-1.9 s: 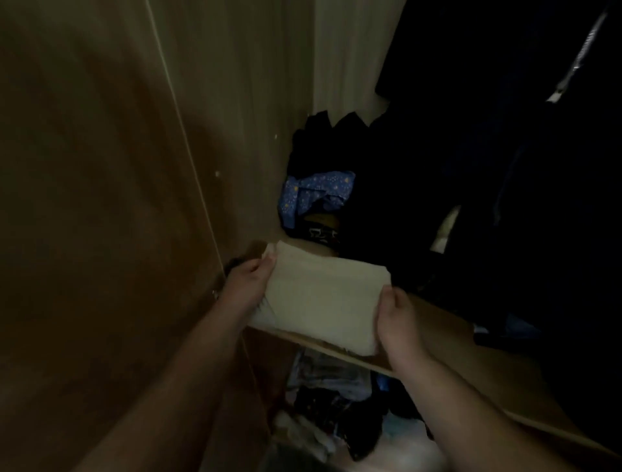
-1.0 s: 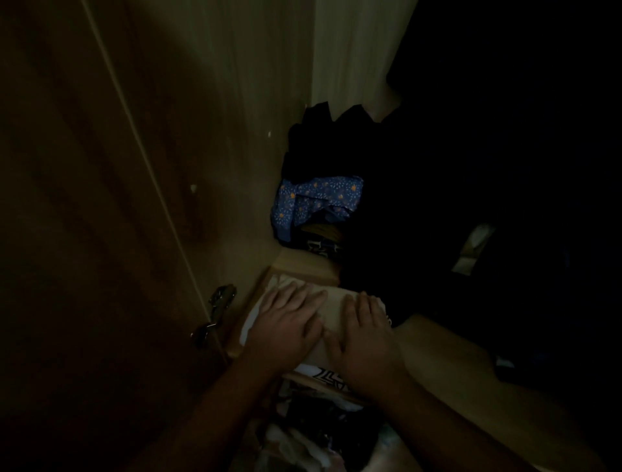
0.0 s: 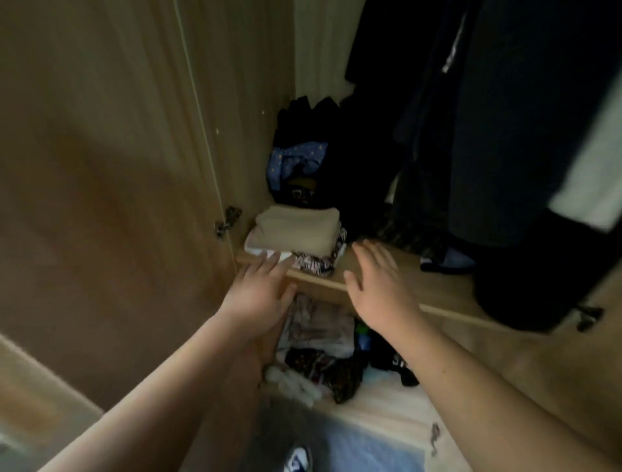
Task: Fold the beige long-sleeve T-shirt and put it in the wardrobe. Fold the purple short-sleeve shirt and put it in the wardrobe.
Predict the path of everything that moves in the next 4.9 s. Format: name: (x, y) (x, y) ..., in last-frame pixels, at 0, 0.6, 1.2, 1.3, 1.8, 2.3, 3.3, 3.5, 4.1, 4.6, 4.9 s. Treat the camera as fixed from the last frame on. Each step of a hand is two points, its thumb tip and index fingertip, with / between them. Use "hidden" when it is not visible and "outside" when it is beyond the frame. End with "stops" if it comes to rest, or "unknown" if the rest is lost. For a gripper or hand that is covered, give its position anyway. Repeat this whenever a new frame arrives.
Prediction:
left hand: (294, 283)/(291, 254) outside unknown
right hand: (347, 268)/(355, 240) outside unknown

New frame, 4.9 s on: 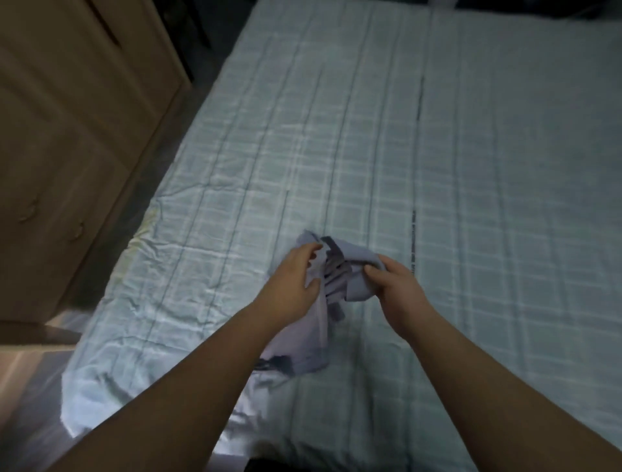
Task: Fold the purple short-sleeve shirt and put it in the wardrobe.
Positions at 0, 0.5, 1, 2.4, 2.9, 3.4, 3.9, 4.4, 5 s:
purple short-sleeve polo shirt: (319, 297) outside outside outside outside hidden outside outside hidden
left hand: (317, 277)/(320, 248) (504, 253)/(542, 201) outside unknown
right hand: (361, 270)/(354, 261) outside unknown

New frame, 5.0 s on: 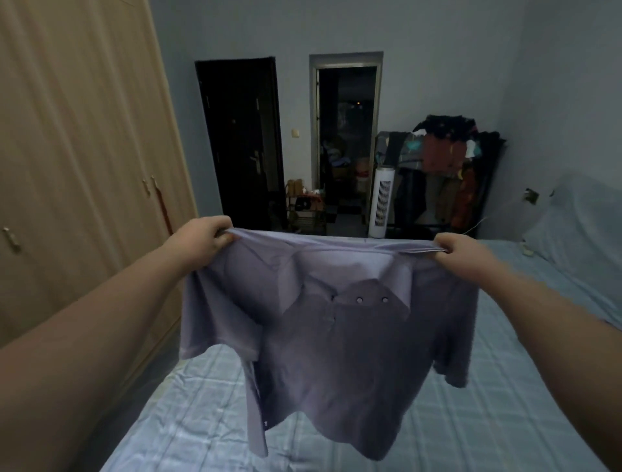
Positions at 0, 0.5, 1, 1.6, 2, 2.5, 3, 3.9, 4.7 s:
purple short-sleeve polo shirt: (335, 336) (361, 380) (370, 397) (380, 437) (364, 457) (382, 419) (371, 389) (370, 390) (368, 394)
left hand: (233, 234)/(226, 242) (242, 265)/(244, 275) (244, 267)/(240, 274) (228, 279)/(228, 282) (232, 292)/(232, 295) (303, 310)/(300, 314) (322, 326)/(318, 330) (332, 385)/(333, 375) (299, 454)/(313, 448)
right hand: (438, 254)/(439, 258) (483, 270)/(477, 275) (542, 267)/(541, 281) (527, 314)/(534, 325) (526, 306)/(522, 311) (443, 306)/(452, 314) (408, 332)/(415, 338) (403, 415)/(403, 405) outside/(434, 461)

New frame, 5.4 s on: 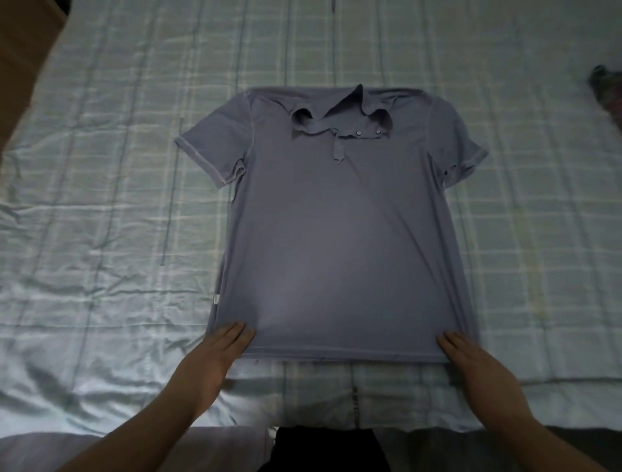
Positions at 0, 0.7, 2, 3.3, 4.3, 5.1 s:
purple short-sleeve polo shirt: (340, 224) (340, 224) (354, 183) (319, 169) (312, 157) (341, 211)
left hand: (205, 386)/(251, 332) (353, 236)/(360, 217) (464, 172)/(466, 145) (181, 144)/(171, 141) (226, 94)/(222, 95) (296, 257)/(301, 246)
right hand: (477, 387)/(442, 341) (456, 232)/(447, 218) (514, 107)/(515, 112) (237, 139)/(240, 130) (260, 149)/(276, 133) (378, 262)/(380, 243)

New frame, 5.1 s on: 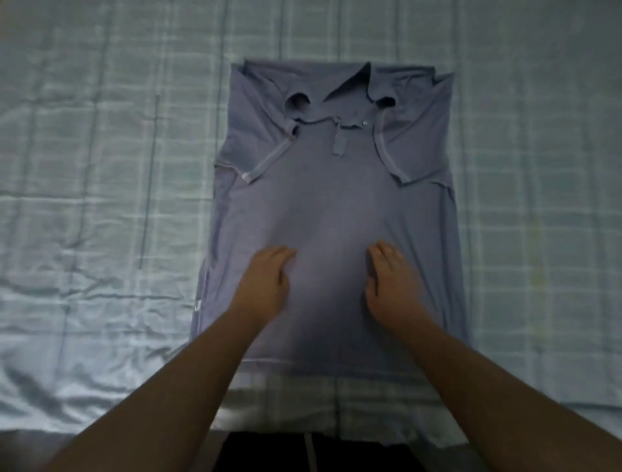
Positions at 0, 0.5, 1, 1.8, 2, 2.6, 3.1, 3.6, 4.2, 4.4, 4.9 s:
purple short-sleeve polo shirt: (335, 219) (339, 222) (338, 258) (328, 333) (343, 255) (345, 194) (339, 201) (339, 201) (343, 191) (341, 192) (337, 197)
left hand: (282, 273)/(289, 256) (215, 330)/(196, 320) (160, 365)/(161, 372) (60, 372)/(71, 364) (73, 225)/(87, 218) (254, 136)/(248, 113) (326, 172)/(323, 140) (338, 153)/(337, 127) (313, 115)/(313, 119) (308, 116)/(307, 115) (315, 152)/(314, 127)
right hand: (372, 281)/(376, 256) (443, 353)/(460, 340) (511, 399)/(509, 397) outside outside/(621, 236) (441, 128)/(446, 113) (361, 171)/(357, 150) (364, 154)/(367, 132) (405, 116)/(402, 117) (409, 121)/(403, 119) (389, 148)/(394, 128)

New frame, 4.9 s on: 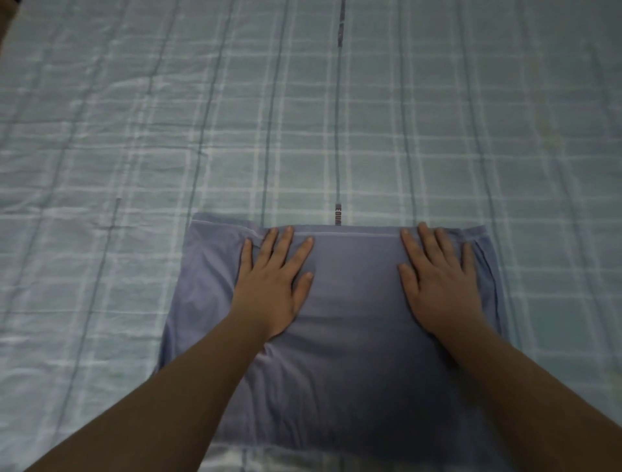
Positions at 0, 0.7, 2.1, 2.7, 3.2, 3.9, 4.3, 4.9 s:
purple short-sleeve polo shirt: (342, 336) (342, 336) (342, 336) (361, 352) (367, 343) (378, 335) stops
left hand: (307, 272)/(307, 238) (245, 324)/(242, 287) (358, 290)/(368, 254) (375, 286)/(375, 242) (382, 279)/(386, 227) (393, 293)/(400, 227) (403, 261)/(396, 226) (462, 273)/(472, 250)
right hand: (405, 265)/(409, 236) (409, 336)/(418, 294) (488, 292)/(467, 247) (483, 269)/(468, 264) (489, 261)/(496, 250) (528, 252)/(533, 209) (466, 278)/(476, 244) (519, 436)/(543, 401)

